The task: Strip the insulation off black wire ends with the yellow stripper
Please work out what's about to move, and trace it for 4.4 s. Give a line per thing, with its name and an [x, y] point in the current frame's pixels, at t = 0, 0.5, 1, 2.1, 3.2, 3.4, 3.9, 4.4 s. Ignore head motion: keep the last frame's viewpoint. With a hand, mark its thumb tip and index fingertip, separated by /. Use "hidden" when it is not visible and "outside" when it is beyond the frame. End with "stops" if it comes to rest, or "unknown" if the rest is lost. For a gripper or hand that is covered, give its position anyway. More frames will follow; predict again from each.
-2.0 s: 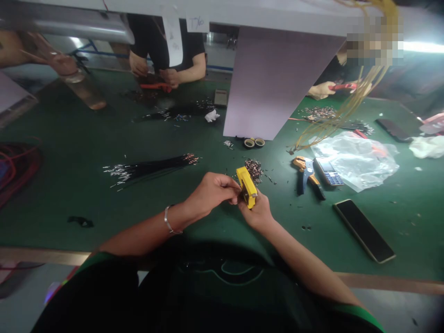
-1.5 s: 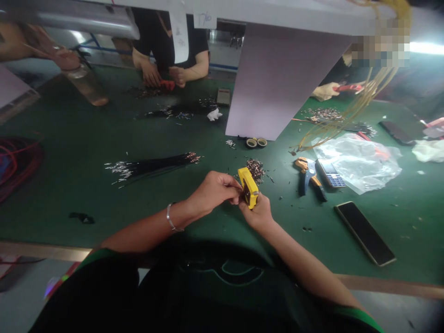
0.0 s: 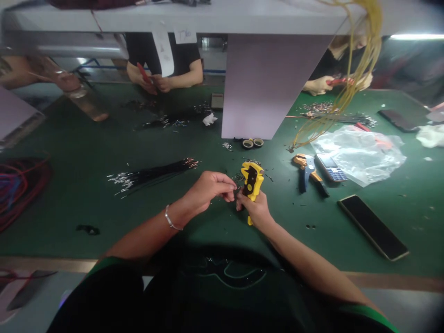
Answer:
thin black wire: [237, 188] [233, 179] hidden hidden hidden hidden hidden hidden
left hand: [234, 189]/[237, 188] [230, 178]/[231, 178] [231, 151]/[227, 149] [238, 176]/[236, 177] [226, 156]/[230, 150] [191, 153]/[195, 150] [160, 172]/[164, 171] [156, 174]/[160, 175]
right hand: [237, 194]/[241, 195] [238, 196]/[241, 190] [241, 194]/[241, 188] [237, 197]/[237, 187] stops

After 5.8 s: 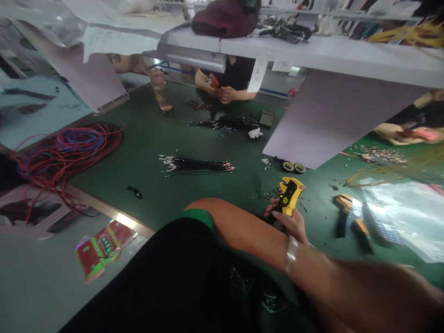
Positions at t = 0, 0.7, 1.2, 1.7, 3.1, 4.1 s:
yellow wire stripper: [289, 198] [290, 198] [285, 201] [296, 198] [308, 199] [274, 204]
thin black wire: hidden hidden [263, 184] [255, 184] [248, 185] [256, 182]
right hand: [272, 211]/[274, 204] [273, 212]/[273, 204] [270, 213]/[271, 201] [283, 212]/[280, 199] [288, 212]/[289, 198] [267, 218]/[264, 209]

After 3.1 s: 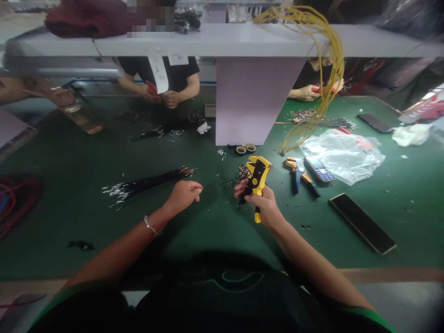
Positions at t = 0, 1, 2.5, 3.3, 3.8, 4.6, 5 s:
yellow wire stripper: [257, 179] [235, 194] [248, 194] [247, 195] [247, 194] [248, 194] [252, 191]
thin black wire: [210, 185] [213, 180] [224, 183] [225, 183] [226, 185] [225, 184] [227, 189]
left hand: [200, 190]/[203, 189] [206, 184]/[209, 185] [217, 185]/[224, 188] [218, 186]/[224, 189] [219, 188]/[226, 192] [218, 187]/[225, 189] [219, 192]/[226, 196]
right hand: [246, 198]/[244, 185] [233, 211]/[229, 203] [239, 216]/[234, 205] [238, 217]/[232, 206] [238, 216]/[232, 206] [242, 217]/[232, 206] [244, 215]/[235, 202]

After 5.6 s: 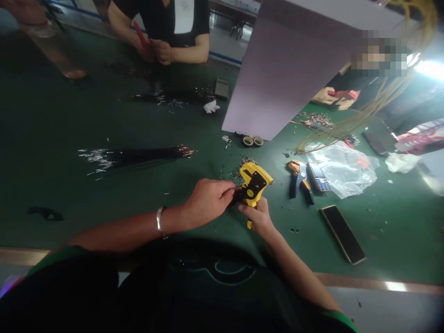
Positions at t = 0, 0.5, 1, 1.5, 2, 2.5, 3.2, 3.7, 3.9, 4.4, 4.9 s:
yellow wire stripper: [254, 187] [253, 188] [237, 196] [240, 194] [241, 194] [241, 195] [240, 196] [240, 196] [240, 195] [255, 187] [251, 196]
thin black wire: [237, 188] [238, 187] [227, 193] [232, 193] [234, 195] [233, 197] [231, 198] [230, 199] [232, 200] [231, 180] [228, 176]
left hand: [230, 191]/[233, 199] [231, 193]/[237, 196] [232, 196]/[233, 205] [235, 195]/[234, 207] [236, 197]/[234, 209] [234, 198]/[232, 211] [231, 199]/[230, 210] [229, 198]/[224, 210] [230, 197]/[224, 210] [226, 182]/[229, 185] [223, 175]/[226, 179]
right hand: [239, 206]/[235, 193] [239, 205]/[234, 199] [245, 204]/[247, 188] [244, 204]/[247, 189] [245, 205]/[247, 193] [244, 204]/[247, 198] [244, 205]/[247, 205] [245, 206]/[248, 209] [244, 206]/[248, 209] [244, 203]/[244, 200] [245, 220]/[236, 212]

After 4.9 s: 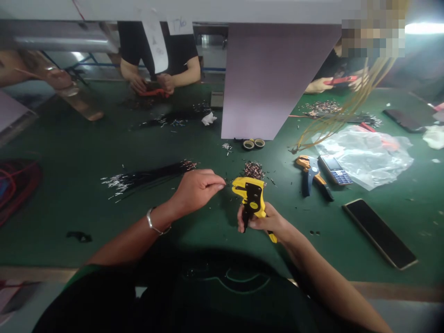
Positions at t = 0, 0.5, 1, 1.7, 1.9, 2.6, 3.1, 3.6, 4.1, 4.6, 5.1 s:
thin black wire: [228, 184] [229, 187] [228, 187] [229, 190] [229, 190] [228, 189] [226, 185] [225, 181] [224, 181] [227, 178] [200, 181]
left hand: [222, 184]/[226, 187] [223, 187]/[228, 190] [222, 187]/[227, 192] [222, 190]/[227, 195] [223, 190]/[226, 195] [223, 190]/[226, 196] [222, 186]/[224, 191] [221, 181]/[222, 185] [222, 181]/[222, 187] [222, 179]/[223, 184] [207, 184]/[210, 193]
right hand: [249, 227]/[241, 219] [249, 230]/[240, 224] [247, 231]/[239, 223] [247, 232]/[240, 224] [247, 233]/[240, 225] [246, 232]/[243, 226] [244, 231]/[244, 227] [245, 227]/[244, 222] [246, 232]/[244, 225] [247, 232]/[244, 224] [247, 238]/[245, 231]

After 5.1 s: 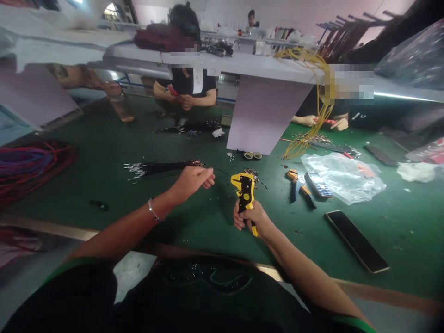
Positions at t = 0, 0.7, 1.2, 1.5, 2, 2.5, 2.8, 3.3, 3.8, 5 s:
yellow wire stripper: [246, 193] [230, 208] [228, 208] [228, 207] [229, 203] [231, 203] [231, 203] [232, 201] [228, 199] [240, 206]
thin black wire: [210, 166] [199, 148] [204, 154] [208, 154] [209, 155] [213, 159] [212, 156] [206, 152] [209, 158] [209, 156]
left hand: [215, 169]/[215, 178] [212, 169]/[215, 170] [213, 171]/[215, 175] [212, 172]/[214, 176] [212, 175]/[214, 179] [214, 178]/[216, 182] [213, 176]/[215, 180] [211, 173]/[214, 177] [214, 177]/[218, 181] [214, 176]/[216, 179]
right hand: [240, 218]/[239, 212] [229, 229]/[228, 226] [228, 230]/[226, 225] [230, 230]/[227, 225] [229, 227]/[228, 222] [234, 228]/[231, 222] [234, 225]/[231, 220] [234, 224]/[231, 219] [233, 220]/[231, 215] [242, 233]/[236, 226]

